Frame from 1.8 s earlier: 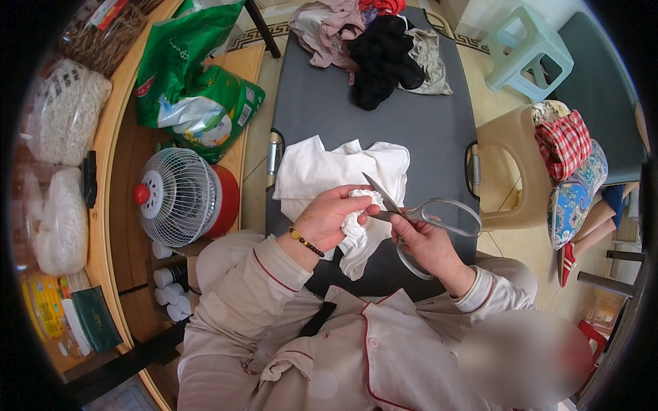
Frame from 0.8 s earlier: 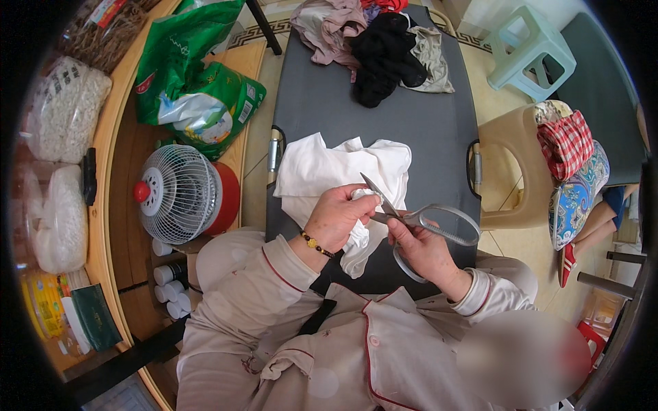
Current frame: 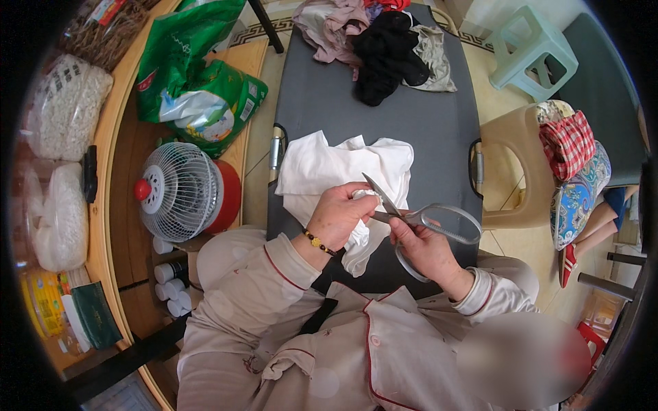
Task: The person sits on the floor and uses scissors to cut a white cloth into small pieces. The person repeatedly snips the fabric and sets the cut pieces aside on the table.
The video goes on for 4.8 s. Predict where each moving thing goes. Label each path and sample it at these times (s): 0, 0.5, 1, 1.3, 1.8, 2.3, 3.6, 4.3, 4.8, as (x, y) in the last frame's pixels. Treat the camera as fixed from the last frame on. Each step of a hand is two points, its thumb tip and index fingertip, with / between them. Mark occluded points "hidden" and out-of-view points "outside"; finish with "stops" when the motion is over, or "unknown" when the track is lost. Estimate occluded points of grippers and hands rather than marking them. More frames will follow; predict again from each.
crumpled white wad of cloth: (361, 216) (359, 212) (362, 220) (363, 221) (364, 218) (366, 208) (354, 208) (365, 195) (368, 203)
right hand: (391, 224)/(388, 224) (394, 221)/(389, 232) (395, 219)/(390, 228) (394, 223)/(389, 219) (393, 224)/(388, 219) (392, 224)/(388, 222) (402, 211)/(399, 225) (401, 212)/(396, 221) (392, 222)/(390, 234)

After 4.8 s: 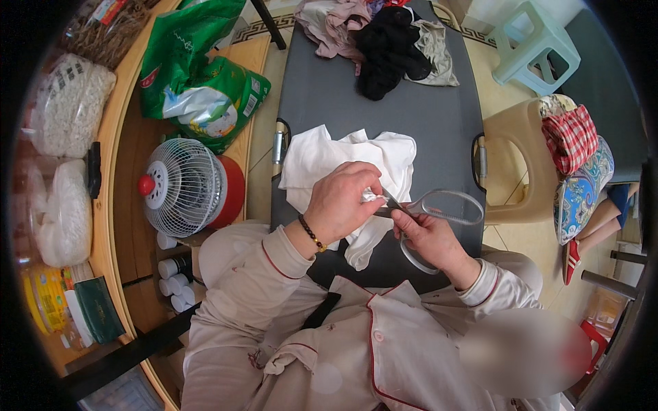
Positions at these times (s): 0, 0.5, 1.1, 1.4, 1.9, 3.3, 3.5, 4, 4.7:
crumpled white wad of cloth: (370, 196) (365, 198) (365, 197) (364, 196) (351, 172) (380, 191) (377, 191) (368, 195) (368, 196)
left hand: (378, 201)/(373, 193) (375, 208)/(375, 196) (375, 207)/(377, 196) (372, 205)/(378, 196) (359, 177)/(362, 164) (386, 196)/(380, 178) (388, 194)/(381, 174) (377, 209)/(372, 194) (375, 205)/(372, 193)

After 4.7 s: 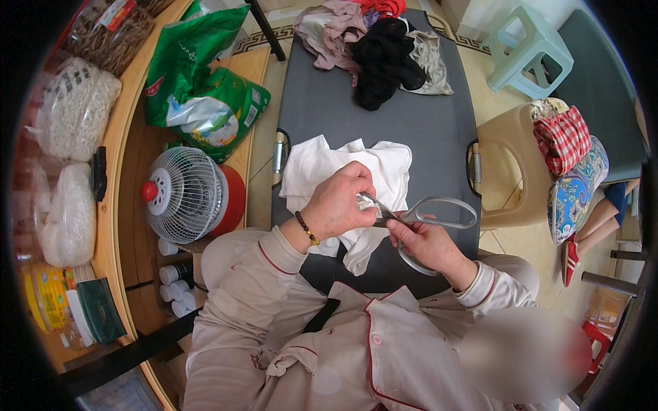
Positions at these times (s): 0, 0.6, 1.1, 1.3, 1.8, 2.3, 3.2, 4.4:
metal scissors: (394, 219) (397, 222) (407, 207) (405, 204) (409, 202) (410, 202) (406, 202) (400, 207)
crumpled white wad of cloth: (365, 202) (361, 202) (335, 171) (341, 184) (355, 186) (365, 188) (367, 186) (366, 201)
left hand: (371, 211)/(369, 199) (365, 209)/(371, 200) (344, 161)/(350, 153) (343, 159)/(356, 160) (367, 186)/(379, 178) (369, 193)/(383, 180) (375, 187)/(374, 179) (373, 187)/(375, 189)
right hand: (390, 225)/(385, 229) (393, 225)/(394, 240) (404, 206)/(399, 222) (403, 204)/(399, 220) (405, 201)/(400, 220) (405, 202)/(401, 218) (399, 205)/(395, 212) (390, 213)/(394, 200)

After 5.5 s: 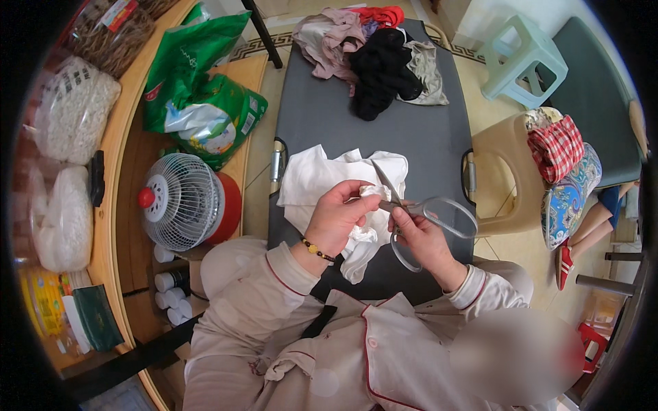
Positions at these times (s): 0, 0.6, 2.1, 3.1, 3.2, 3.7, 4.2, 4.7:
metal scissors: (400, 208) (394, 216) (393, 222) (395, 209) (395, 209) (387, 221) (381, 245) (383, 246)
crumpled white wad of cloth: (370, 203) (372, 205) (363, 203) (363, 219) (363, 216) (355, 200) (354, 223) (358, 223)
left hand: (375, 195)/(373, 189) (377, 206)/(375, 198) (364, 206)/(363, 198) (370, 201)/(370, 205) (370, 200)/(370, 203) (365, 204)/(358, 195) (360, 232)/(356, 219) (363, 233)/(363, 222)
right hand: (395, 211)/(386, 213) (389, 222)/(385, 219) (388, 225)/(387, 232) (404, 216)/(402, 197) (404, 216)/(403, 198) (398, 229)/(394, 217) (391, 251)/(389, 243) (393, 251)/(390, 243)

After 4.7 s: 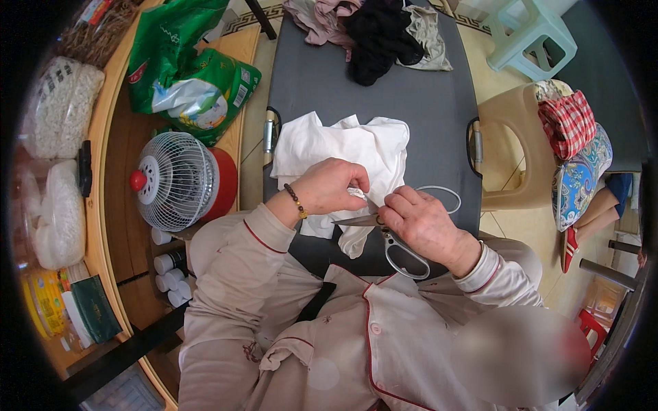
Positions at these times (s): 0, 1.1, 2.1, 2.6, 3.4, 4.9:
metal scissors: (382, 219) (386, 217) (399, 191) (408, 171) (388, 188) (391, 205)
crumpled white wad of cloth: (356, 193) (352, 185) (316, 132) (345, 161) (377, 180) (412, 180)
left hand: (362, 204)/(362, 192) (355, 198)/(366, 190) (313, 117)/(322, 109) (345, 156)/(346, 153) (359, 152)/(386, 169) (390, 206)/(395, 213)
right hand: (394, 224)/(391, 216) (397, 221)/(396, 213) (411, 200)/(408, 183) (416, 182)/(419, 165) (393, 189)/(398, 180) (400, 185)/(406, 193)

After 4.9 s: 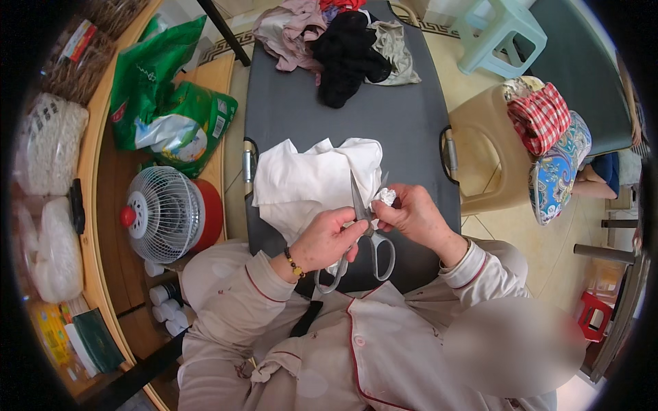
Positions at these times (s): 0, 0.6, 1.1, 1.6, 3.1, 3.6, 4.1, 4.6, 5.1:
metal scissors: (366, 224) (366, 227) (367, 227) (360, 216) (364, 218) (365, 221) (362, 215) (358, 209) (363, 217)
crumpled white wad of cloth: (385, 197) (389, 195) (393, 193) (395, 181) (372, 197) (382, 182) (400, 161) (383, 192) (378, 200)
left hand: (365, 225)/(371, 231) (367, 226)/(374, 231) (370, 226)/(376, 229) (358, 211)/(371, 212) (362, 218)/(370, 221) (366, 218)/(376, 222) (357, 211)/(372, 211) (354, 204)/(369, 206) (363, 217)/(370, 219)
right hand: (374, 204)/(380, 210) (377, 195)/(382, 212) (382, 189)/(383, 209) (394, 176)/(380, 176) (370, 204)/(380, 200) (377, 185)/(387, 190) (400, 162)/(400, 168) (385, 196)/(386, 184) (372, 204)/(371, 199)

